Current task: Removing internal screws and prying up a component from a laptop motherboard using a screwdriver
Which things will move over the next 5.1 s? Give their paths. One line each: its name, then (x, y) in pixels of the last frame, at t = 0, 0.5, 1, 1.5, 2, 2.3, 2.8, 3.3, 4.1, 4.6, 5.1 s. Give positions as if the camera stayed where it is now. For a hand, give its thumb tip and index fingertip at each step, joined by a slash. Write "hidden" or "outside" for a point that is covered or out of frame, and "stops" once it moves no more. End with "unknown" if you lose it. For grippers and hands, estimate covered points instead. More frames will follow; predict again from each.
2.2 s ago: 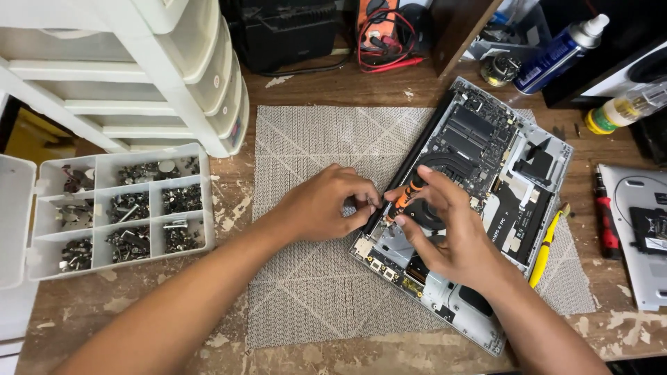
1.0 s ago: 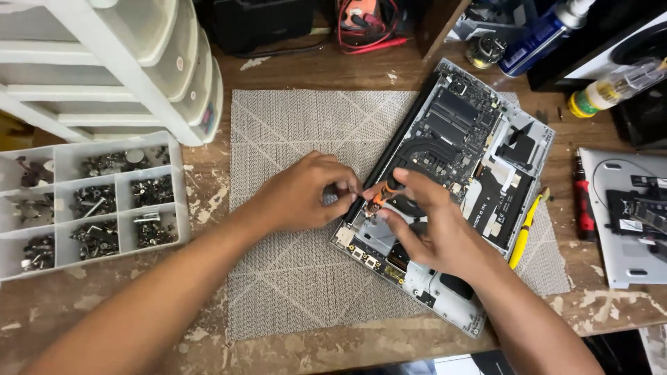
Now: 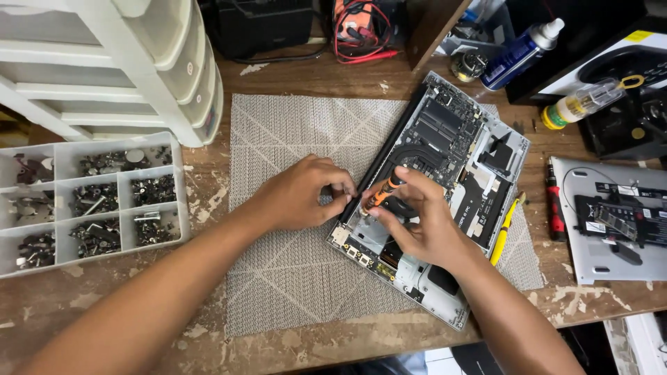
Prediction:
orange and black screwdriver: (380, 194) (382, 194) (382, 195) (381, 196) (380, 196) (425, 162) (441, 148) (464, 133) (490, 127) (474, 136) (436, 154)
opened laptop with exposed motherboard: (438, 196) (438, 196) (438, 196) (438, 196) (438, 196) (438, 196) (456, 198) (453, 199) (438, 204) stops
left hand: (341, 200)/(352, 197) (341, 201)/(349, 198) (341, 200)/(349, 199) (343, 200)/(350, 198) (341, 200)/(350, 197) (351, 197)/(362, 192) (402, 206)/(398, 198) (399, 197)/(403, 189) (355, 206)/(367, 207) (342, 199)/(374, 198) (379, 214)/(380, 213)
right hand: (378, 214)/(397, 171) (371, 220)/(391, 171) (374, 213)/(394, 176) (369, 220)/(383, 173) (374, 216)/(388, 180) (406, 187)/(464, 123) (426, 167)/(472, 111) (444, 153)/(498, 103) (459, 148)/(535, 96) (448, 156)/(522, 102) (413, 179)/(464, 115)

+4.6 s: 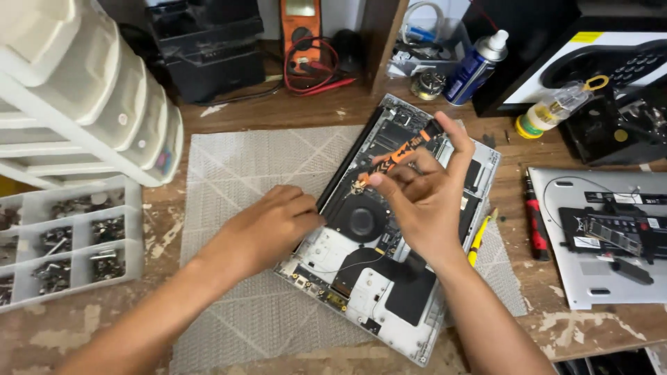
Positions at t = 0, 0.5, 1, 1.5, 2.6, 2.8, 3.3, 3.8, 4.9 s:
orange and black screwdriver: (396, 156) (364, 177) (375, 168) (370, 170) (366, 175) (348, 194) (323, 221) (322, 222) (303, 233)
left hand: (290, 227)/(323, 224) (323, 241)/(327, 239) (318, 235)/(328, 230) (312, 241)/(327, 227) (309, 218)/(317, 207) (304, 208)/(310, 201) (301, 206)/(304, 201) (302, 203)/(305, 198) (298, 202)/(300, 194)
right hand: (374, 178)/(437, 119) (347, 203)/(383, 137) (361, 191)/(403, 129) (356, 194)/(394, 132) (351, 199)/(391, 133) (332, 219)/(370, 151) (321, 242)/(339, 201) (314, 244)/(337, 203) (300, 250)/(307, 221)

